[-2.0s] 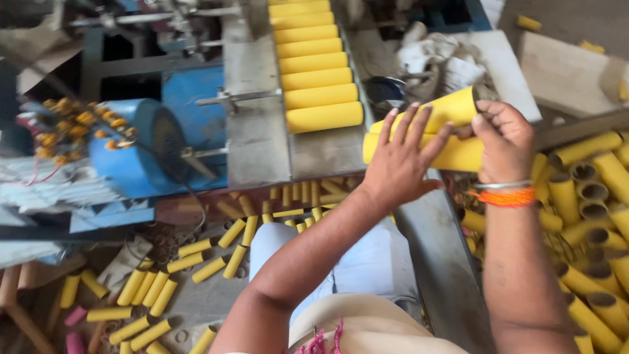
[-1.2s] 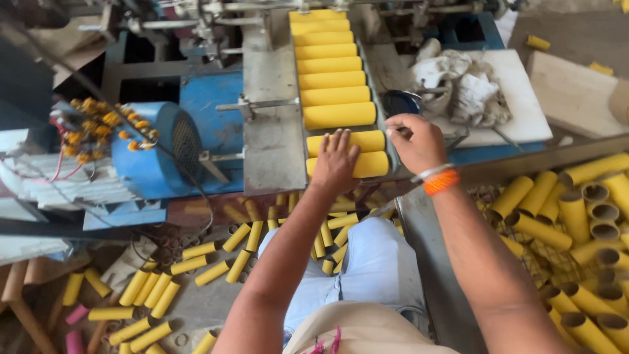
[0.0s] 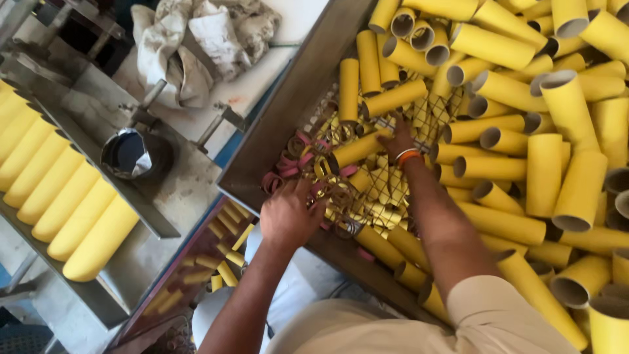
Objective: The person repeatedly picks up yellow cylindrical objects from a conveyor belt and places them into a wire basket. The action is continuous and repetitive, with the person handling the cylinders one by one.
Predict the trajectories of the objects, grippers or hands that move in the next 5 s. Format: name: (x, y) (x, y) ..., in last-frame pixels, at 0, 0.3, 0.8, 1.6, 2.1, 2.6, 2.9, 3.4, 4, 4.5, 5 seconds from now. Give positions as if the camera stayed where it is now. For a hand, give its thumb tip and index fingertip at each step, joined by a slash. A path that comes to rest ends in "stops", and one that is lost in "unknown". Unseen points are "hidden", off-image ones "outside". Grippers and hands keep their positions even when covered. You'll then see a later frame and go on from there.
pair of yellow cardboard tubes: (378, 123) (385, 105) (348, 138) (113, 242) (116, 262) (41, 244) stops
pair of yellow cardboard tubes: hidden hidden hidden hidden hidden (307, 136) (307, 136) (316, 104) (279, 162) (88, 288) (109, 261)
left hand: (324, 203)/(309, 184) (322, 203)/(306, 187) (315, 203)/(298, 183) (142, 254)/(101, 246) (147, 282)/(100, 269) (273, 231)/(256, 200) (295, 200)/(287, 183) (285, 199)/(278, 185) (214, 202)/(200, 166) (141, 281)/(67, 252) (146, 274)/(109, 252)
right hand: (379, 139)/(393, 115) (406, 88)/(413, 68) (371, 136)/(374, 131) (120, 195)/(107, 184) (187, 172)/(187, 162) (359, 190)/(363, 174) (323, 184)/(317, 161) (302, 120)/(303, 115) (324, 132)/(301, 123) (126, 221)/(100, 226) (201, 175)/(191, 164)

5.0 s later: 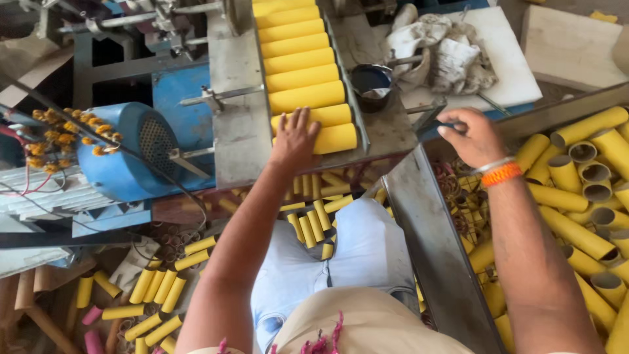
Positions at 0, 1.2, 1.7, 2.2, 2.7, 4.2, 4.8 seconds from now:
pair of yellow cardboard tubes: (316, 130) (303, 84) stops
pair of yellow cardboard tubes: hidden hidden hidden (423, 123) (314, 132) (292, 83) (292, 83)
left hand: (316, 160)/(315, 125) (490, 238)/(480, 220) (484, 237)/(492, 212) (417, 183)/(417, 137) (315, 161)/(308, 126) (482, 245)/(490, 239) (451, 217)/(455, 197)
right hand: (441, 131)/(441, 119) (473, 256)/(469, 240) (463, 242)/(461, 236) (474, 116)/(496, 91) (356, 113)/(357, 103) (442, 308)/(430, 302) (622, 219)/(620, 219)

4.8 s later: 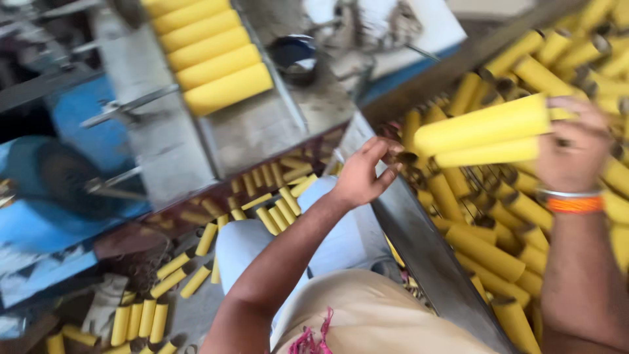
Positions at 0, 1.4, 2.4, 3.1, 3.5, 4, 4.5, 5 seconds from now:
pair of yellow cardboard tubes: (484, 135) (201, 43) stops
pair of yellow cardboard tubes: hidden hidden hidden (408, 84) (252, 117) (240, 121) (219, 84) (219, 84)
pair of yellow cardboard tubes: hidden (417, 138) (417, 138) (417, 138) (417, 138) (417, 138) (417, 154) (432, 134)
left hand: (399, 169)/(399, 149) (384, 185)/(386, 151) (417, 196)/(414, 179) (367, 162)/(351, 119) (260, 150)/(239, 118) (297, 147)/(278, 109) (420, 169)/(417, 141) (412, 163)/(402, 150)
right hand: (548, 133)/(545, 133) (463, 204)/(464, 197) (433, 178)/(429, 170) (461, 72)/(464, 57) (270, 95)/(265, 74) (450, 145)/(453, 138) (402, 173)/(420, 167) (452, 144)/(453, 140)

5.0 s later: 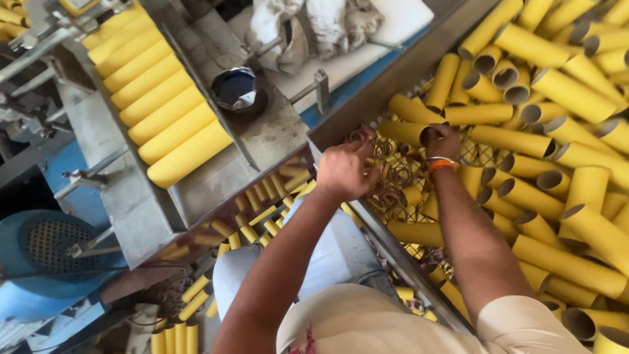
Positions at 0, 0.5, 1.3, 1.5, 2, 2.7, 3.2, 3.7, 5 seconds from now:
pair of yellow cardboard tubes: (411, 122) (390, 98) (215, 163) (206, 166) (187, 146) stops
pair of yellow cardboard tubes: hidden hidden hidden hidden (440, 163) (431, 163) (425, 93) (208, 169) (176, 145)
left hand: (378, 169)/(366, 156) (342, 195)/(308, 152) (222, 201)/(192, 172) (269, 191)/(243, 155) (397, 181)/(392, 179) (393, 179)/(384, 178) (333, 204)/(308, 167) (234, 194)/(205, 168) (408, 206)/(399, 192)
right hand: (433, 129)/(433, 125) (440, 86)/(440, 77) (323, 122)/(317, 111) (432, 145)/(432, 137) (446, 187)/(457, 162) (441, 190)/(437, 169) (474, 88)/(485, 63) (227, 141)/(227, 130) (513, 225)/(528, 211)

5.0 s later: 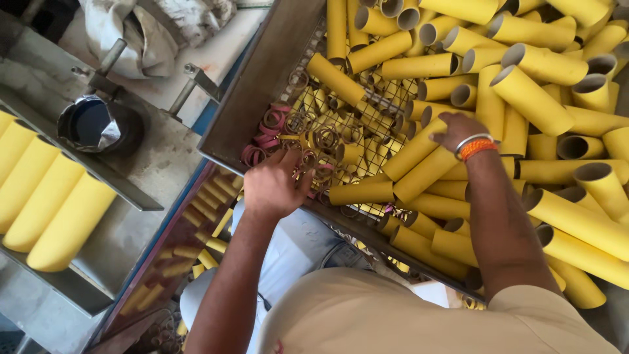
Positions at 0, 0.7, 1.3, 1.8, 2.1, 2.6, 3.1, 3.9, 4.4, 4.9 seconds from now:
pair of yellow cardboard tubes: (421, 160) (216, 114) (78, 233) (87, 244) (80, 245) (31, 242) stops
pair of yellow cardboard tubes: hidden hidden hidden hidden hidden hidden hidden (262, 93) (92, 221) (87, 242)
left hand: (312, 170)/(297, 160) (223, 234)/(188, 216) (115, 279)/(78, 298) (140, 246)/(89, 235) (141, 254)/(77, 244) (296, 190)/(282, 173) (289, 187)/(270, 175) (264, 220)/(244, 195) (124, 252)/(51, 261) (142, 252)/(83, 244)
right hand: (433, 136)/(443, 117) (260, 69)/(255, 35) (112, 154)/(94, 134) (105, 181)/(98, 174) (301, 114)/(303, 103) (341, 143)/(326, 125) (316, 137)/(302, 131) (301, 57)/(293, 46) (96, 167)/(81, 158) (272, 120)/(275, 111)

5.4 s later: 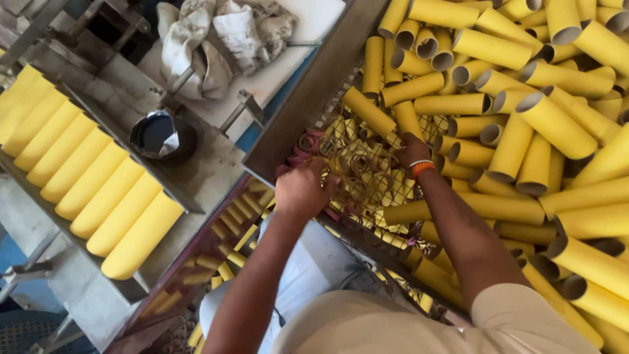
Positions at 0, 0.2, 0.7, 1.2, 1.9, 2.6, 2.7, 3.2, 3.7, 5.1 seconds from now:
pair of yellow cardboard tubes: (389, 118) (401, 122) (400, 135) (377, 112) (151, 221) (127, 214) stops
pair of yellow cardboard tubes: hidden hidden hidden hidden hidden (437, 122) (437, 122) (437, 122) (437, 128) (153, 227)
left hand: (340, 180)/(323, 167) (350, 175)/(328, 168) (344, 174)/(321, 168) (325, 187)/(310, 159) (178, 237)/(140, 219) (343, 213)/(335, 186) (357, 214)/(347, 186) (364, 201)/(353, 178) (362, 198)/(346, 180) (175, 252)/(133, 237)
right hand: (393, 153)/(402, 138) (395, 127)/(415, 115) (417, 164)/(427, 161) (413, 90)/(413, 71) (154, 192)/(141, 180) (397, 218)/(400, 200) (415, 195)/(422, 179) (439, 121)/(456, 100) (458, 123)/(467, 120) (234, 159)/(235, 144)

